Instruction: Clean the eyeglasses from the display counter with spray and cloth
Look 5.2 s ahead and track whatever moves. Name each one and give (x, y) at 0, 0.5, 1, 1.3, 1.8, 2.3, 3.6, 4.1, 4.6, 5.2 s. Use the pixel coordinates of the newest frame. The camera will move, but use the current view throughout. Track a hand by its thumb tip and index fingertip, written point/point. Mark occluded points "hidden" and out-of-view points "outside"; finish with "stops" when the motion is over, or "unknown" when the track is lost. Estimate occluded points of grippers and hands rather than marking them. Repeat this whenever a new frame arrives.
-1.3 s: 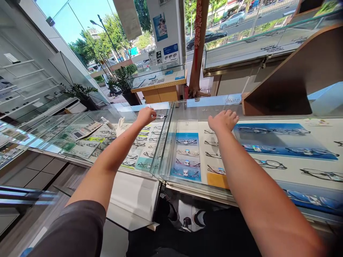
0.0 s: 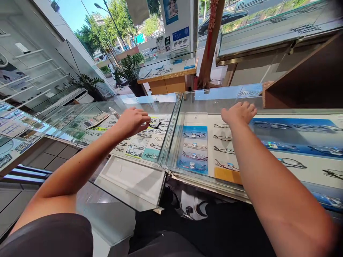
dark thin-framed eyeglasses: (155, 126) (140, 180) (147, 157) (143, 146) (143, 140) (144, 137) stops
hinged glass display case door: (110, 182) (110, 182) (110, 182) (110, 182) (110, 182) (110, 182) (110, 182) (115, 166) (118, 155) (120, 152)
left hand: (147, 124)/(146, 128) (129, 176)/(129, 179) (140, 158)/(143, 157) (139, 148)/(141, 147) (137, 141)/(141, 141) (139, 143)/(141, 144) (118, 205)/(113, 213) unknown

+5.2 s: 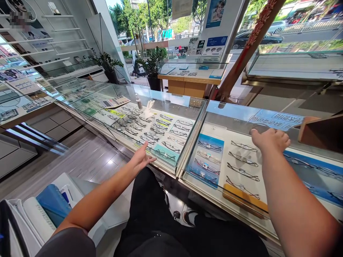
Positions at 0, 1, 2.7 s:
hinged glass display case door: (126, 139) (132, 156) (132, 156)
right hand: (254, 128)/(271, 131) (185, 149)/(189, 130) (185, 150)/(192, 142)

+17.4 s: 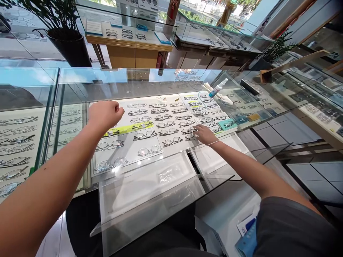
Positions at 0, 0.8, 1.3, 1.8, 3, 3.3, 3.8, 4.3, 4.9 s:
black-framed eyeglasses: (192, 137) (192, 141) (183, 172) (186, 126) (188, 113) stops
right hand: (195, 136)/(194, 135) (196, 143)/(196, 144) (189, 170)/(189, 173) (193, 120)/(193, 123) (196, 114)/(195, 116) (198, 115)/(196, 117) (199, 114)/(196, 113) (219, 159)/(221, 159) (193, 129)/(193, 130)

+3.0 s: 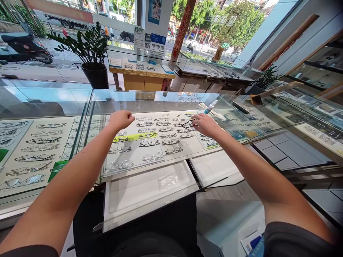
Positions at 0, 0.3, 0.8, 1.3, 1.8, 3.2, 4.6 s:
dark-rimmed eyeglasses: (186, 136) (186, 136) (186, 136) (186, 136) (186, 136) hidden (177, 108)
right hand: (194, 125)/(193, 128) (195, 126)/(194, 128) (196, 125)/(194, 124) (216, 166)/(217, 165) (193, 140)/(193, 141) unknown

